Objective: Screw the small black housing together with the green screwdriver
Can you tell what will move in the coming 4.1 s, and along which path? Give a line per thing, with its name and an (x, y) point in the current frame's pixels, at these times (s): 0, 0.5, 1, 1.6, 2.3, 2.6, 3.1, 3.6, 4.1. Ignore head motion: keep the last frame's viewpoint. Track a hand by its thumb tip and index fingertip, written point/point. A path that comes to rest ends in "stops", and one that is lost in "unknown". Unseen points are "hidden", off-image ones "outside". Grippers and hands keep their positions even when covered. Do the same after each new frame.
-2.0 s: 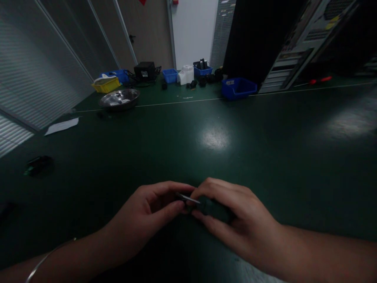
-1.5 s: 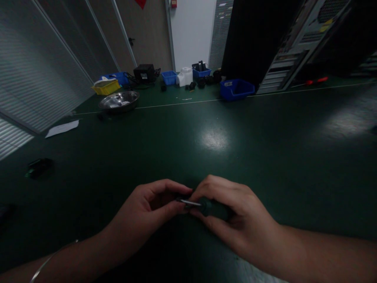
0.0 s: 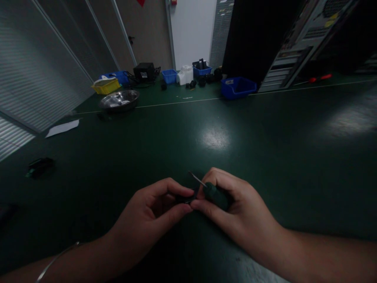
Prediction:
green screwdriver: (210, 191) (210, 199) (210, 202) (206, 199) (209, 189) (211, 191) (211, 192) (210, 190) (211, 194)
small black housing: (188, 199) (187, 204) (187, 205) (187, 202) (188, 192) stops
left hand: (193, 206)/(195, 196) (196, 214)/(197, 200) (192, 213)/(198, 205) (192, 211)/(193, 199) (189, 206)/(191, 195) (190, 209)/(188, 197) (189, 208)/(189, 195) (185, 204)/(188, 194) (187, 204)/(187, 192)
right hand: (188, 206)/(196, 206) (192, 207)/(202, 212) (192, 221)/(199, 217) (199, 207)/(200, 208) (195, 197)/(198, 205) (197, 198)/(198, 204) (199, 200)/(199, 205) (200, 202)/(203, 205) (202, 203)/(202, 207)

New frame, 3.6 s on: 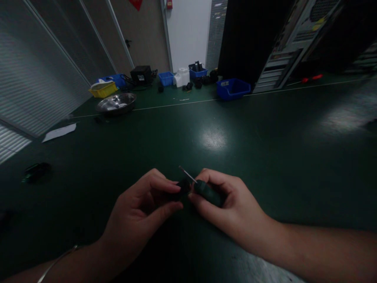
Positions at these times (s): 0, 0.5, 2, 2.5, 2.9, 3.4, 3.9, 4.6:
green screwdriver: (201, 188) (202, 191) (214, 189) (216, 188) (205, 180) (199, 194) (197, 184) (196, 191)
small black housing: (183, 189) (182, 191) (102, 134) (98, 136) (167, 173) (172, 182) (168, 179) (167, 182)
left hand: (179, 202)/(181, 192) (181, 202)/(180, 191) (102, 129)/(104, 124) (99, 129)/(100, 128) (162, 171)/(164, 163) (174, 183)/(175, 177) (171, 182)/(173, 175) (172, 186)/(174, 178)
right hand: (192, 200)/(195, 203) (194, 201)/(194, 204) (199, 200)/(207, 201) (201, 199)/(208, 200) (199, 190)/(187, 171) (193, 201)/(176, 189) (183, 199)/(171, 183) (189, 195)/(175, 185)

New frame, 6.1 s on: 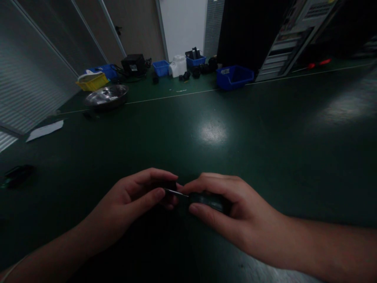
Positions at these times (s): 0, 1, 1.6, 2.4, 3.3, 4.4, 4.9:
right hand: (190, 211)/(176, 201) (191, 212)/(177, 201) (191, 211)/(176, 200) (191, 209)/(176, 198) (189, 210)/(176, 198) (184, 217)/(174, 205) (187, 216)/(177, 206)

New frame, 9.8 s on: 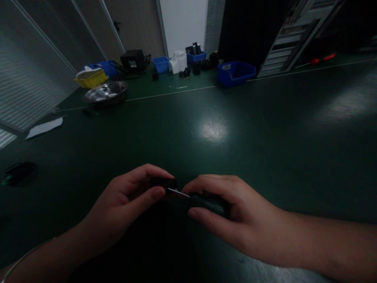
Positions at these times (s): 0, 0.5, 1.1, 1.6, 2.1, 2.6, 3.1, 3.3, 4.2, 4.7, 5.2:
left hand: (168, 187)/(173, 181) (168, 188)/(173, 183) (168, 187)/(173, 181) (168, 187)/(174, 181) (168, 186)/(174, 180) (168, 188)/(174, 181) (168, 186)/(175, 180) (168, 186)/(175, 180) (168, 190)/(174, 185) (167, 194)/(175, 187) (169, 192)/(175, 183)

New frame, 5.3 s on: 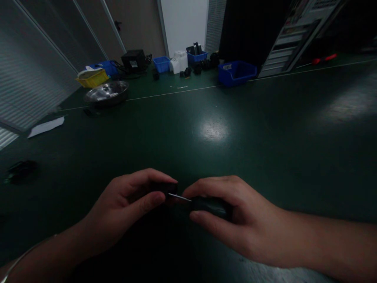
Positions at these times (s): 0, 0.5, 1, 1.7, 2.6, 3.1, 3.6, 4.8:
small black housing: (168, 188) (168, 191) (169, 189) (169, 190) (168, 193) (169, 188) (170, 188) (172, 197)
left hand: (170, 193)/(176, 185) (169, 193)/(177, 189) (168, 192)/(177, 186) (170, 195)/(177, 188) (168, 196)/(176, 191) (172, 190)/(180, 185) (172, 190)/(180, 184) (170, 198)/(184, 195)
right hand: (191, 218)/(179, 206) (193, 220)/(179, 212) (192, 218)/(180, 209) (194, 219)/(181, 209) (194, 220)/(181, 212) (183, 221)/(171, 207) (192, 218)/(180, 207) (193, 224)/(180, 218)

